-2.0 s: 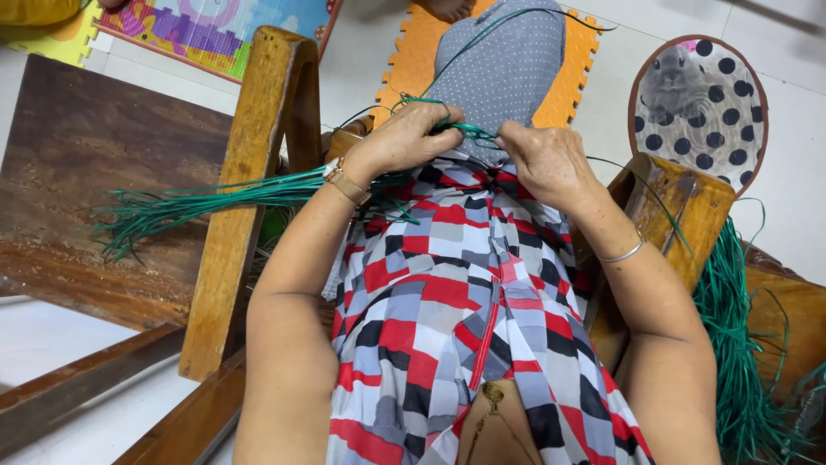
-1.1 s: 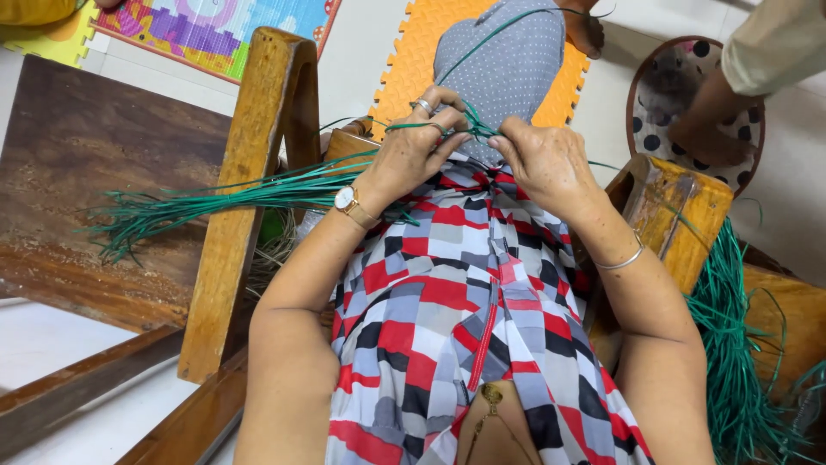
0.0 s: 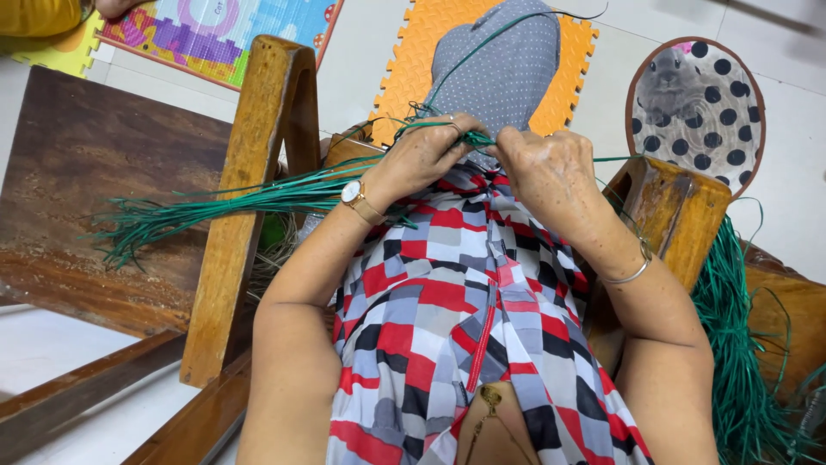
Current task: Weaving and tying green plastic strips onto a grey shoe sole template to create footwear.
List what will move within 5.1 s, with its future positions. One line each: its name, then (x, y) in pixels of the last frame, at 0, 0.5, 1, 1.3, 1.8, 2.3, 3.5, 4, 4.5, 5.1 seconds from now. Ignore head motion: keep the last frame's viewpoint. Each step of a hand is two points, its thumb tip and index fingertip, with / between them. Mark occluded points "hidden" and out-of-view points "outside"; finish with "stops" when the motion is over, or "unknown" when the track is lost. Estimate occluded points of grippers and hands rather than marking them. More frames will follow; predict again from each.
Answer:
partly woven bunch of green strips: (475, 138) (468, 156) (480, 166) (492, 179) (474, 153) (484, 130) (498, 135) (478, 145) (463, 149) (458, 135)
left hand: (470, 146)/(482, 132) (453, 156)/(468, 110) (483, 156)/(471, 142) (488, 180)/(469, 173) (481, 119)/(474, 117) (454, 96)/(448, 104) (524, 103)/(514, 111) (464, 152)/(461, 147) (452, 135)/(449, 140) (448, 123)/(450, 127)
right hand: (497, 141)/(512, 158) (502, 196)/(514, 202) (496, 131)/(488, 108) (481, 140)/(467, 105) (503, 116)/(500, 103) (546, 91)/(543, 88) (524, 112)/(529, 107) (490, 148)/(486, 142) (468, 161)/(468, 155) (470, 132)/(469, 127)

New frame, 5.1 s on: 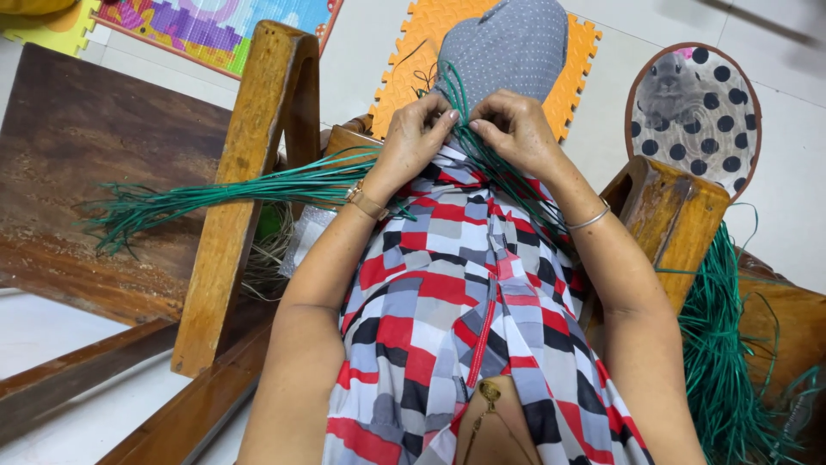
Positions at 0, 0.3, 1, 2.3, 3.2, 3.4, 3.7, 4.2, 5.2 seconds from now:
partly woven bunch of green strips: (463, 129) (464, 129) (460, 125) (468, 122) (469, 131) (470, 129) (474, 132) (476, 127) (486, 132)
left hand: (454, 116)/(456, 121) (455, 130)/(451, 132) (452, 130)/(451, 128) (460, 135)/(454, 136) (461, 133)/(455, 138) (462, 134)/(458, 136) (463, 136)/(463, 132) (469, 135)/(470, 130) (475, 133)/(465, 140)
right hand: (475, 126)/(474, 121) (474, 128)/(473, 121) (469, 140)/(465, 114) (472, 116)/(466, 106) (705, 36)/(625, 52) (731, 14)/(650, 26) (493, 140)/(492, 131) (479, 131)/(481, 118) (549, 5)/(532, 49)

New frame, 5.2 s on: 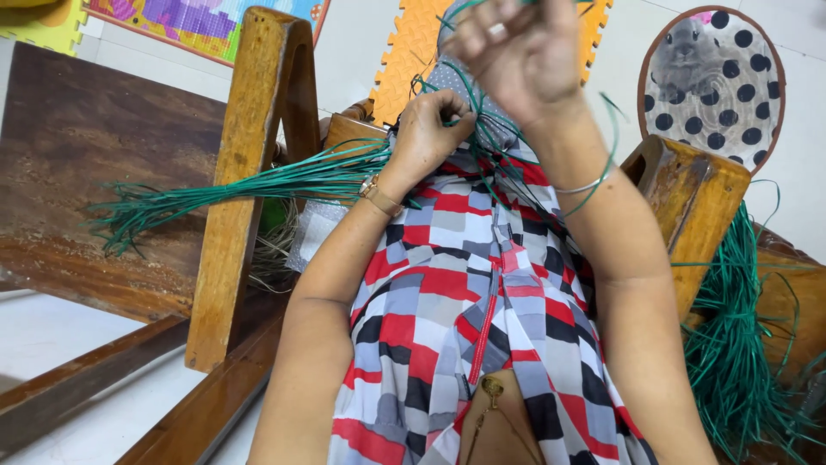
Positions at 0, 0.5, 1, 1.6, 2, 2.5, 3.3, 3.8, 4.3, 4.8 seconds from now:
partly woven bunch of green strips: (479, 118) (482, 117) (476, 159) (475, 116) (474, 111) (468, 111) (461, 112) (462, 112) stops
left hand: (469, 119)/(459, 126) (478, 120)/(464, 125) (469, 118)/(460, 122) (472, 117)/(466, 119) (474, 121)/(465, 112) (445, 139)/(431, 140) (452, 116)/(449, 115) (457, 118)/(453, 115) (456, 116)/(458, 112) (457, 117)/(459, 112)
right hand: outside/(522, 26) (328, 231)/(334, 239) (420, 117)/(393, 95) (493, 143)/(498, 145) (521, 103)/(517, 104) (474, 128)/(481, 101) (464, 129)/(471, 109) (470, 123)/(472, 114) (472, 127)/(471, 121) (467, 135)/(466, 133)

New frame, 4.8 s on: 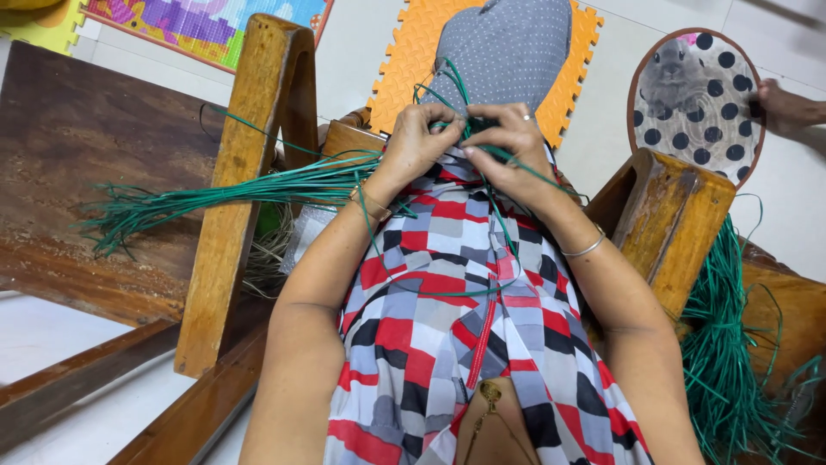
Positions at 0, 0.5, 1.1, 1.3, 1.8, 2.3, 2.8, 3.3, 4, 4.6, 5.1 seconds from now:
partly woven bunch of green strips: (469, 125) (472, 127) (470, 127) (470, 121) (469, 126) (467, 124) (476, 126) (484, 138) (481, 130) (463, 120) (463, 120)
left hand: (457, 128)/(459, 123) (462, 130)/(466, 121) (460, 127)/(460, 123) (460, 128)/(458, 126) (458, 127)/(457, 129) (457, 123)/(456, 126) (467, 123)/(469, 117) (476, 137)/(488, 124) (373, 131)/(368, 43) (315, 156)/(310, 139) (353, 145)/(357, 147)
right hand: (467, 146)/(466, 144) (475, 144)/(480, 141) (482, 133)/(480, 133) (477, 108)/(478, 107) (556, 38)/(569, 50) (765, 84)/(654, 61) (466, 153)/(482, 124) (480, 145)/(480, 145) (481, 155)/(498, 145) (490, 144)/(511, 105) (431, 131)/(427, 122)

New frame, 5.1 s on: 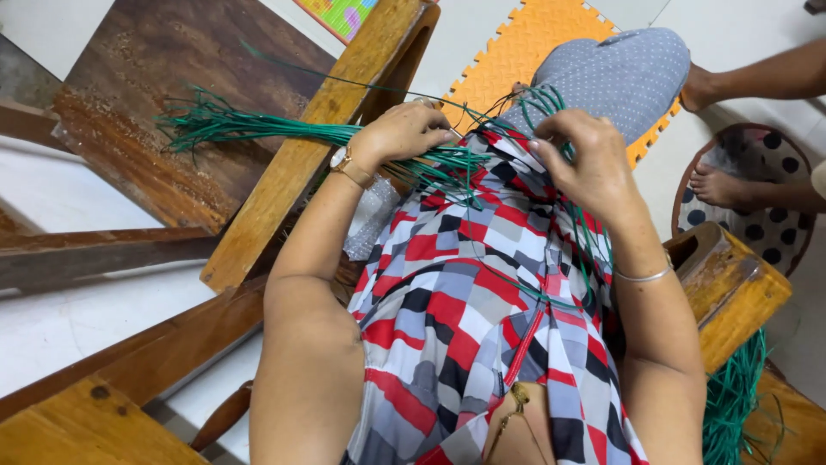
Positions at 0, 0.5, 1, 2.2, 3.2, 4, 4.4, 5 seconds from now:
partly woven bunch of green strips: (558, 139) (558, 139) (558, 139) (558, 139) (558, 139) (558, 139) (558, 139) (577, 153)
single green plastic strip: hidden (452, 140) (453, 131) (537, 115) (723, 133) (652, 144) (650, 176) (630, 155)
left hand: (451, 136)/(450, 139) (436, 137)/(438, 136) (443, 133)/(444, 136) (429, 143)/(427, 149) (457, 86)/(458, 65) (646, 154)/(653, 145) (625, 123)/(626, 122) (572, 148)/(565, 145)
right hand: (538, 145)/(539, 135) (487, 142)/(475, 134) (467, 134)/(458, 122) (650, 101)/(647, 99) outside (647, 153)/(669, 118) (638, 233)/(621, 163) (666, 150)/(680, 120)

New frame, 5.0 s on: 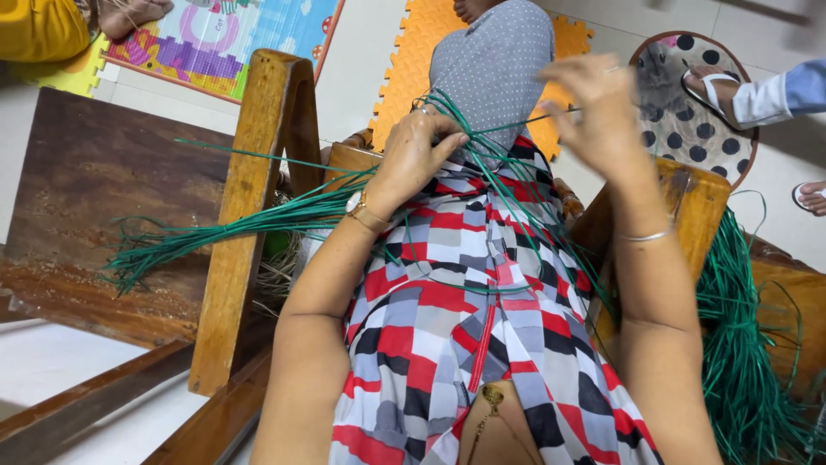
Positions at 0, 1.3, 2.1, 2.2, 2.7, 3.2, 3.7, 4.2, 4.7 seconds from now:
partly woven bunch of green strips: (471, 139) (457, 146) (454, 146) (455, 147) (453, 146) (457, 148) (457, 142) stops
single green plastic strip: (516, 124) (553, 128) hidden hidden hidden hidden hidden hidden hidden
left hand: (461, 139)/(456, 138) (449, 145)/(452, 140) (446, 148)/(444, 146) (445, 149)/(442, 149) (444, 148)/(446, 144) (449, 147)/(448, 144) (449, 135)/(449, 135) (447, 140)/(441, 141) (449, 138)/(442, 142)
right hand: (547, 105)/(544, 76) (466, 142)/(466, 138) (452, 134)/(454, 128) (450, 137)/(450, 128) (469, 159)/(472, 151) (468, 170)/(472, 166) (465, 148)/(470, 144) (458, 117)/(453, 115) (469, 142)/(474, 138)

